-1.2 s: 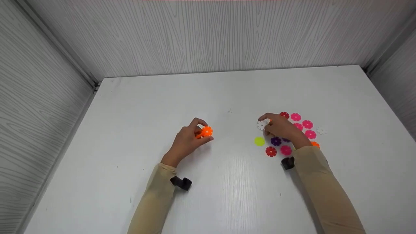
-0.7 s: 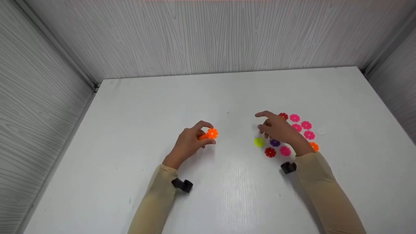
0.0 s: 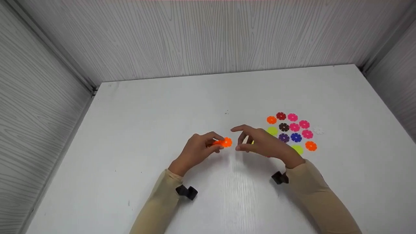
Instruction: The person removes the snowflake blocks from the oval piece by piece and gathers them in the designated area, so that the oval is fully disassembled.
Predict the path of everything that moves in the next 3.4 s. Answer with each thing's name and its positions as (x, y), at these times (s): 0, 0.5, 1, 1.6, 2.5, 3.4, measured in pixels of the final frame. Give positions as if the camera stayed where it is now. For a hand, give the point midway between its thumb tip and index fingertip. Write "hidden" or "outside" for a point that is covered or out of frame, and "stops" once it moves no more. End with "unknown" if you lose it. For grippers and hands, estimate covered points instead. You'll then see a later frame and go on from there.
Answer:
orange snowflake block: (227, 142) (231, 145) (241, 137) (269, 123) (278, 154) (280, 161)
orange snowflake block: (218, 143) (223, 147) (217, 139) (210, 129) (241, 128) (243, 131)
right hand: (231, 137) (226, 144) (240, 135) (264, 122) (274, 154) (278, 160)

